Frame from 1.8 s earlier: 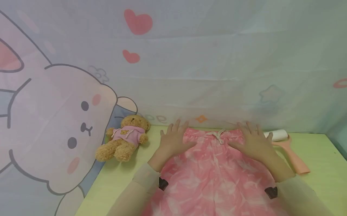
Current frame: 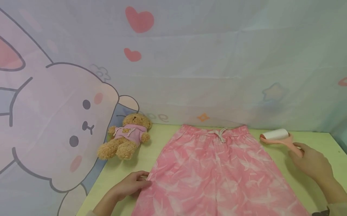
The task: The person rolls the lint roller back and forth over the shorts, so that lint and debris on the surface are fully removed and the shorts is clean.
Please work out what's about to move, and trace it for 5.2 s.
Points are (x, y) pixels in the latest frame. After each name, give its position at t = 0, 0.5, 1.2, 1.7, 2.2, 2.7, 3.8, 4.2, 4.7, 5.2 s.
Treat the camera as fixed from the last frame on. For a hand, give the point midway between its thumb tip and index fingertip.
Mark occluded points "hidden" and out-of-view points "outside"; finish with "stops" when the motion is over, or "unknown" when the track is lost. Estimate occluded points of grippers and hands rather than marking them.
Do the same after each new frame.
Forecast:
peach-handled lint roller: (286, 142) (264, 139) (206, 155) (174, 177) (162, 184) (164, 185) (206, 191) (221, 192) (226, 192) (208, 188)
left hand: (152, 175) (148, 181) stops
right hand: (284, 144) (263, 142) (211, 156) (180, 174) (168, 180) (169, 181) (209, 187) (226, 193) (229, 190) (209, 184)

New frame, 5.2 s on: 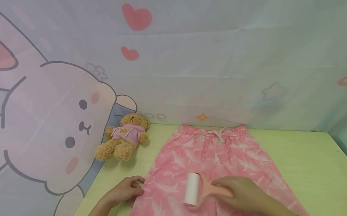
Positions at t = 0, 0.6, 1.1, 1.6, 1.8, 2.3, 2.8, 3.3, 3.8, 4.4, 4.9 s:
peach-handled lint roller: (207, 190) (179, 186) (163, 186) (166, 177) (167, 170) (166, 164) (171, 163) (183, 164) (202, 165) (221, 168) (227, 168)
right hand: (208, 184) (185, 181) (168, 181) (171, 174) (171, 167) (170, 160) (174, 161) (188, 161) (205, 163) (223, 166) (229, 166)

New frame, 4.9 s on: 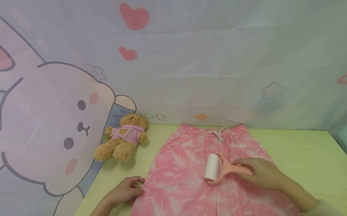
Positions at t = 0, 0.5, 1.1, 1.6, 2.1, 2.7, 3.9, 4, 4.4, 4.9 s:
peach-handled lint roller: (226, 167) (211, 165) (188, 163) (174, 162) (170, 162) (178, 145) (194, 140) (196, 141) (205, 143) (219, 144)
right hand: (228, 166) (213, 163) (193, 161) (179, 160) (174, 159) (182, 145) (196, 140) (199, 140) (208, 142) (222, 142)

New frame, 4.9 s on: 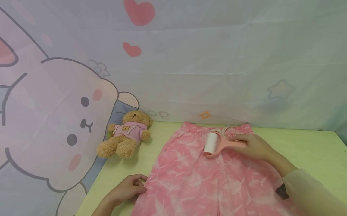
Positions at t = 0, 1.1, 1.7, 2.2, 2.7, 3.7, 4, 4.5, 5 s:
peach-handled lint roller: (223, 143) (218, 143) (201, 139) (188, 137) (195, 132) (231, 139) (234, 142) (243, 144) (256, 146)
right hand: (225, 141) (221, 142) (204, 138) (191, 137) (198, 133) (233, 139) (237, 141) (245, 142) (257, 145)

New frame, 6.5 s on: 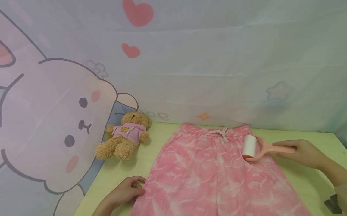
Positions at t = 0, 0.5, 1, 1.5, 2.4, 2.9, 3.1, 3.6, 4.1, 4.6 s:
peach-handled lint roller: (266, 148) (253, 145) (240, 144) (242, 142) (238, 163) (237, 168) (241, 167) (257, 168) (278, 169) (294, 172)
right hand: (267, 146) (254, 144) (242, 143) (243, 143) (242, 161) (239, 165) (243, 165) (259, 166) (280, 167) (296, 168)

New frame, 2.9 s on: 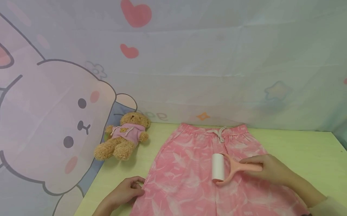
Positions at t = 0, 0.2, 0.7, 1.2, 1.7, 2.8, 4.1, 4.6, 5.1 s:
peach-handled lint roller: (234, 167) (238, 166) (254, 167) (274, 167) (290, 170) (269, 167) (238, 163) (244, 166) (243, 180)
right hand: (237, 164) (241, 164) (256, 165) (276, 166) (291, 167) (271, 164) (242, 161) (248, 164) (246, 175)

